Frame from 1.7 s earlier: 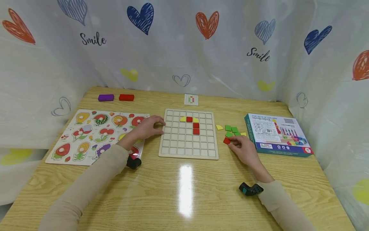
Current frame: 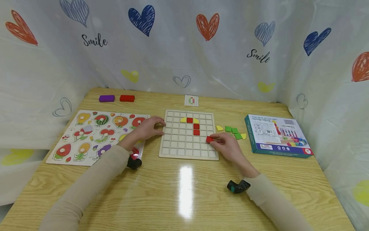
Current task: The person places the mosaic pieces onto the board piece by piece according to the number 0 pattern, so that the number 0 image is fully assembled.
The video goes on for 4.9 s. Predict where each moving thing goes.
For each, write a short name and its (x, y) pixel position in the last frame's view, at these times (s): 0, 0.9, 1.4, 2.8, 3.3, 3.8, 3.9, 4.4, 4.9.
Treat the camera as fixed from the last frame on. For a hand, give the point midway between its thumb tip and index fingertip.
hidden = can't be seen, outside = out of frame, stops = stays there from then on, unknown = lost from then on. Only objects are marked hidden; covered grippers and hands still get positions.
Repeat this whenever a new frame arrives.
red square tile: (209, 139) (196, 139) stops
right hand: (210, 140) (196, 139) (196, 139) (222, 128) (217, 126) (217, 128) (217, 128) (218, 131) (216, 134)

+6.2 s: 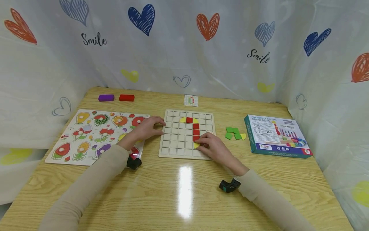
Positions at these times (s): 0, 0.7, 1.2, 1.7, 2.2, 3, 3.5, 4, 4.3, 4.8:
green square tile: (229, 136) (229, 136) (229, 136) (229, 136) (229, 136) (226, 136) (225, 137) (222, 136) (211, 137) (193, 143)
right hand: (195, 146) (194, 146) (194, 145) (197, 143) (227, 133) (226, 137) (224, 138) (222, 137) (210, 138) (193, 144)

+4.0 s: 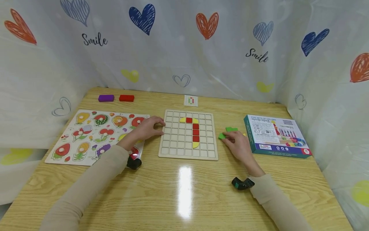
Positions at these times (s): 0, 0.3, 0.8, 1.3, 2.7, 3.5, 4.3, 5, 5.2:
green square tile: (222, 136) (211, 137) (193, 143) (189, 145) stops
yellow quarter-circle tile: (244, 135) (244, 135) (244, 135) (244, 135) (244, 135) (237, 136) (231, 138) (228, 141) (227, 142)
green square tile: (238, 136) (238, 136) (238, 136) (238, 136) hidden (234, 135) (226, 140) (220, 137) (220, 137)
right hand: (221, 137) (210, 138) (193, 144) (189, 145) (216, 132) (230, 132) (230, 138) (227, 142) (226, 143)

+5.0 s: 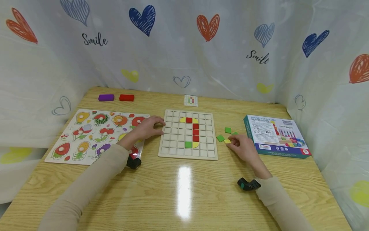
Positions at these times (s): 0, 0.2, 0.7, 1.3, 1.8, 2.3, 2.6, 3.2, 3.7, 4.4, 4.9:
yellow quarter-circle tile: (227, 141) (227, 142) (223, 139) (189, 141) (181, 143) stops
right hand: (227, 142) (226, 143) (221, 141) (187, 142) (179, 145) (179, 144) (180, 144) (192, 140) (224, 135) (220, 138) (220, 138)

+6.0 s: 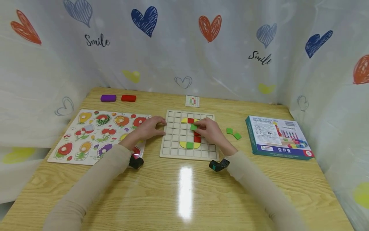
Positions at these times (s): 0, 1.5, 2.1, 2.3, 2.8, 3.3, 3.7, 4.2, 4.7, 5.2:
green square tile: (194, 128) (184, 125) stops
green square tile: (229, 131) (229, 131) (230, 131) (230, 131) (229, 130) (228, 130) (226, 131) (210, 128) (190, 131) (184, 131)
right hand: (193, 127) (193, 126) (228, 131) (230, 131) (229, 131) (228, 131) (225, 130) (210, 128) (189, 131) (184, 132)

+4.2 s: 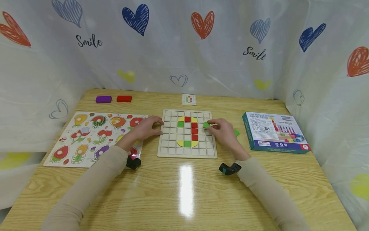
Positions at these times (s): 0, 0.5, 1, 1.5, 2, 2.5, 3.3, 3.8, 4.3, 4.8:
green square tile: (206, 126) (186, 129) (181, 130) stops
right hand: (206, 126) (186, 130) (181, 130) (180, 131) (179, 131) (198, 130) (233, 131) (231, 132) stops

